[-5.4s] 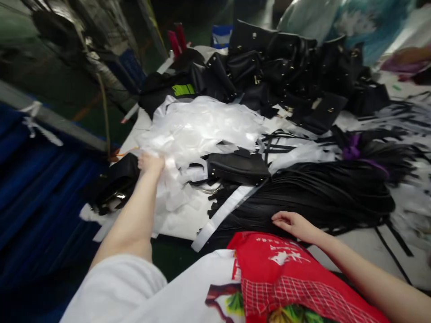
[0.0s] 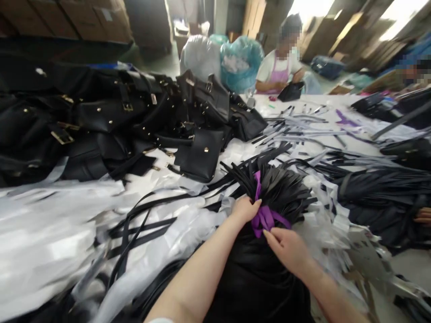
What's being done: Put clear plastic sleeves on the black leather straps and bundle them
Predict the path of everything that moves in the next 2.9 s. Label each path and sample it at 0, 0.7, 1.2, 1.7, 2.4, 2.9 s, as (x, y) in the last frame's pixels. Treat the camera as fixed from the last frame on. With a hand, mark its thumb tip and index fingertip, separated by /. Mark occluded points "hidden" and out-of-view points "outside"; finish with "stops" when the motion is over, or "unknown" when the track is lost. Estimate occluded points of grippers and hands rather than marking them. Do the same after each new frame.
purple ribbon: (263, 216) (255, 209) (252, 215) (254, 230) (243, 207) (325, 249)
left hand: (259, 200)/(254, 204) (244, 193)/(255, 199) (235, 194)/(242, 195) (236, 187)/(244, 190) (237, 290)/(225, 258) outside/(251, 279)
right hand: (264, 231)/(277, 248) (257, 250)/(269, 267) (255, 305)/outside unknown

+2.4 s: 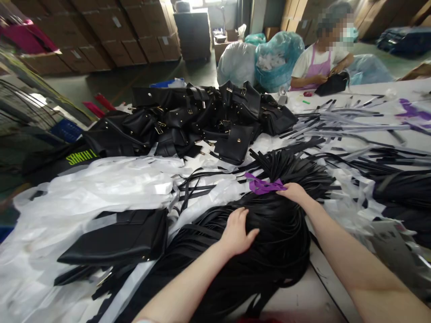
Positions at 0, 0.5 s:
purple ribbon: (265, 185) (322, 207)
left hand: (254, 225)/(248, 209) (272, 246)/(264, 223)
right hand: (278, 190)/(283, 192) (313, 208)/(309, 216)

